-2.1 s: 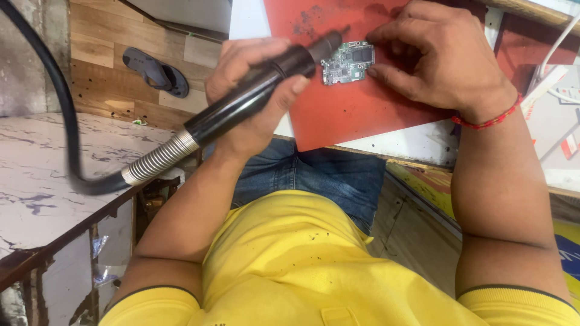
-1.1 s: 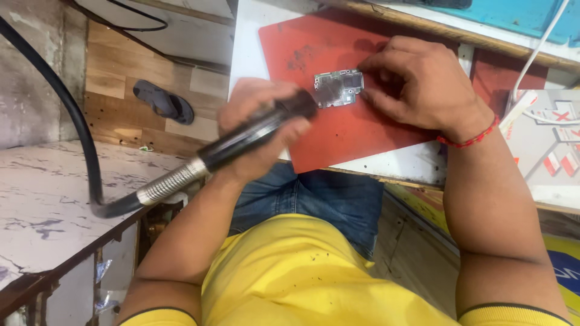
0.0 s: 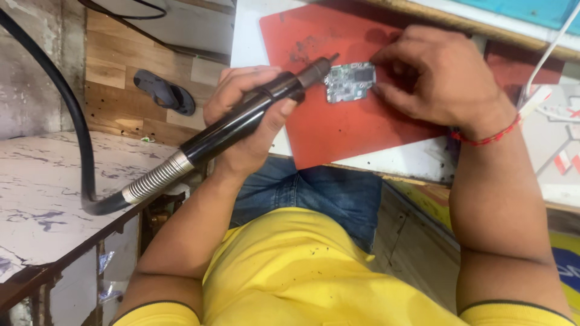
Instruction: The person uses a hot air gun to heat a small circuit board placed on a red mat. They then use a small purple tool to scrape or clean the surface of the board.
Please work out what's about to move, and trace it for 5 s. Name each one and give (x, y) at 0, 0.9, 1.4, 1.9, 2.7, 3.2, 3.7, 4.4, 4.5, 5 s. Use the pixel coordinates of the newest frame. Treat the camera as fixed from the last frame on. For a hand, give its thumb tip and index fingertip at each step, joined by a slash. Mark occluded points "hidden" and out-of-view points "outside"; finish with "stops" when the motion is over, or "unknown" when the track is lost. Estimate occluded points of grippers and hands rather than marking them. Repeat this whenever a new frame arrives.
black hot air gun: (237, 122) (243, 124) (242, 121) (233, 111) (244, 119) (251, 129) (254, 135) (252, 128) (252, 127) (244, 127)
small green circuit board: (350, 81) (360, 73) (357, 64) (348, 62) (339, 59) (341, 72) (355, 67) (360, 73) (360, 76) (351, 75)
left hand: (300, 110)/(282, 83) (293, 105)/(278, 78) (305, 112)/(284, 80) (295, 97)/(275, 72) (311, 108)/(292, 76) (312, 123)/(291, 84) (317, 132)/(302, 95) (318, 125)/(301, 88) (311, 115)/(294, 87) (297, 110)/(280, 80)
right hand: (374, 80)/(376, 61) (378, 88)/(369, 52) (371, 80)/(371, 45) (374, 72)/(381, 44) (376, 62)/(363, 32) (370, 71)/(367, 52) (378, 78)/(371, 46) (375, 94)/(372, 58) (374, 93)/(369, 55) (366, 96)/(365, 53)

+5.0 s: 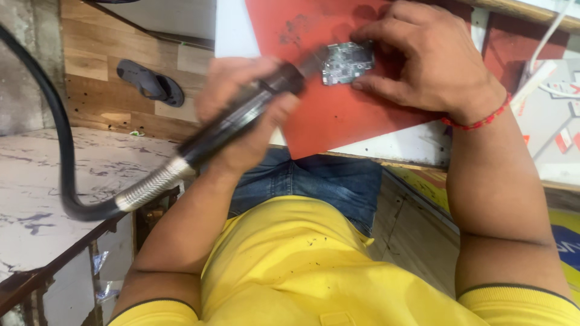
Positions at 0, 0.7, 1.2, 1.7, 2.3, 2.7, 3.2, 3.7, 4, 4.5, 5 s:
black hot air gun: (236, 120) (241, 120) (241, 113) (239, 110) (250, 118) (242, 120) (244, 120) (249, 120) (250, 118) (240, 113) (237, 111)
small green circuit board: (347, 62) (347, 67) (343, 74) (343, 75) (341, 64) (341, 53) (341, 53) (339, 67) stops
left hand: (291, 101)/(272, 69) (301, 107)/(282, 77) (306, 104)/(288, 69) (307, 109)/(289, 73) (308, 107)/(291, 71) (308, 114)/(286, 73) (314, 119)/(299, 78) (314, 120)/(299, 82) (311, 104)/(289, 69) (291, 96)/(277, 69) (296, 91)/(277, 62)
right hand: (363, 84)/(361, 38) (375, 71)/(375, 44) (375, 77)/(374, 50) (375, 77)/(373, 50) (376, 71)/(376, 45) (377, 59)/(377, 36) (375, 59)/(375, 36) (369, 72)/(368, 46) (373, 75)/(372, 49) (374, 73)/(375, 45) (375, 78)/(372, 46)

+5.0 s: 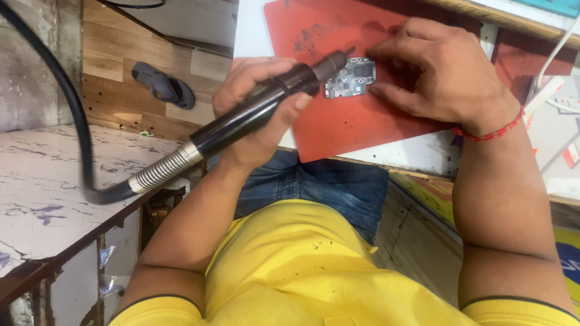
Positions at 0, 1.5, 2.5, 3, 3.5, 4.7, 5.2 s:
black hot air gun: (248, 113) (252, 110) (263, 124) (262, 120) (254, 121) (249, 114) (243, 118)
small green circuit board: (350, 77) (350, 70) (346, 68) (349, 73) (352, 73) (356, 69) (361, 68)
left hand: (304, 96)/(288, 69) (311, 108)/(297, 75) (324, 124)/(310, 86) (322, 113)/(304, 74) (311, 102)/(296, 78) (304, 94)/(287, 67) (297, 95)/(279, 67)
right hand: (380, 87)/(378, 57) (381, 72)/(376, 50) (378, 74)/(373, 52) (381, 74)/(376, 52) (383, 76)/(380, 52) (385, 74)/(384, 50) (390, 74)/(390, 51)

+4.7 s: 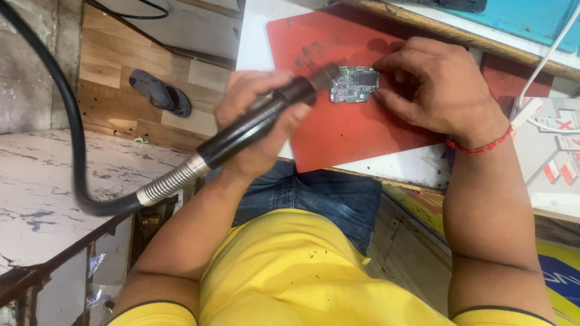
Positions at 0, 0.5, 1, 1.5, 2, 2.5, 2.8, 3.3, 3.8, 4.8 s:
black hot air gun: (252, 125) (246, 129) (253, 125) (254, 123) (255, 128) (266, 134) (266, 140) (269, 139) (264, 137) (253, 135)
small green circuit board: (354, 83) (359, 82) (357, 86) (350, 93) (343, 89) (342, 88) (345, 85) (346, 86) (344, 87) (350, 81)
left hand: (305, 107)/(290, 81) (298, 108)/(281, 81) (314, 121)/(296, 92) (313, 119)/(298, 87) (313, 116)/(295, 85) (323, 128)/(306, 92) (325, 134)/(309, 99) (325, 135)/(311, 100) (321, 132)/(306, 97) (309, 125)/(290, 100)
right hand: (382, 89)/(381, 66) (387, 89)/(387, 67) (367, 107)/(367, 70) (369, 108)/(365, 76) (372, 88)/(366, 65) (373, 89)/(368, 68) (375, 92)/(372, 69) (377, 92)/(373, 69) (375, 91)/(371, 68) (377, 86)/(376, 62)

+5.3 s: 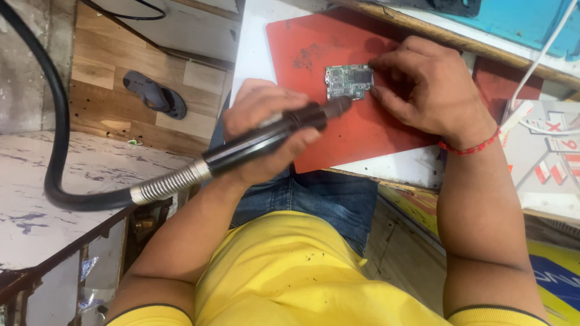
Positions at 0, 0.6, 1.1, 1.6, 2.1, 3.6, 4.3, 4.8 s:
black hot air gun: (259, 142) (260, 127) (259, 124) (261, 136) (264, 133) (244, 131) (257, 133) (247, 132)
left hand: (313, 125)/(294, 98) (316, 126)/(302, 93) (323, 120)/(302, 82) (318, 123)/(300, 89) (321, 130)/(307, 97) (307, 119)/(294, 91) (317, 120)/(300, 94) (304, 107)/(283, 82)
right hand: (378, 87)/(377, 66) (376, 99)/(372, 77) (377, 83)/(378, 60) (376, 87)/(374, 67) (376, 92)/(373, 68) (371, 98)/(362, 69) (368, 85)/(365, 62) (365, 84)/(358, 57)

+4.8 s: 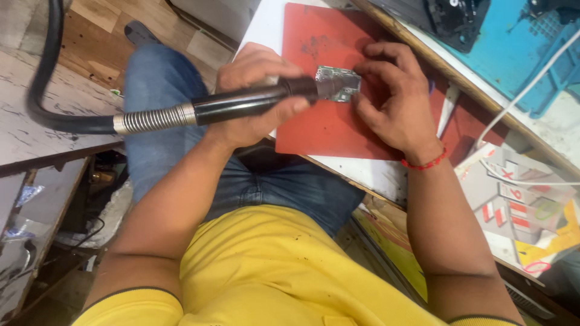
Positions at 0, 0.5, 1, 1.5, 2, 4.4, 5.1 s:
black hot air gun: (246, 102) (240, 89) (254, 106) (258, 113) (254, 114) hidden hidden
small green circuit board: (338, 83) (340, 90) (344, 92) (343, 88) (346, 94) (359, 102) (359, 102)
small purple brush: (431, 88) (431, 88) (431, 88) (431, 88) (431, 88) (431, 88) (407, 122)
left hand: (305, 94)/(292, 67) (302, 93)/(293, 65) (311, 122)/(302, 89) (312, 113)/(304, 82) (306, 116)/(298, 81) outside (382, 163)/(380, 157)
right hand: (360, 95)/(361, 69) (361, 105)/(366, 82) (366, 106)/(369, 82) (366, 103)/(369, 80) (368, 104)/(372, 81) (434, 146)/(449, 138) (419, 147)/(436, 142)

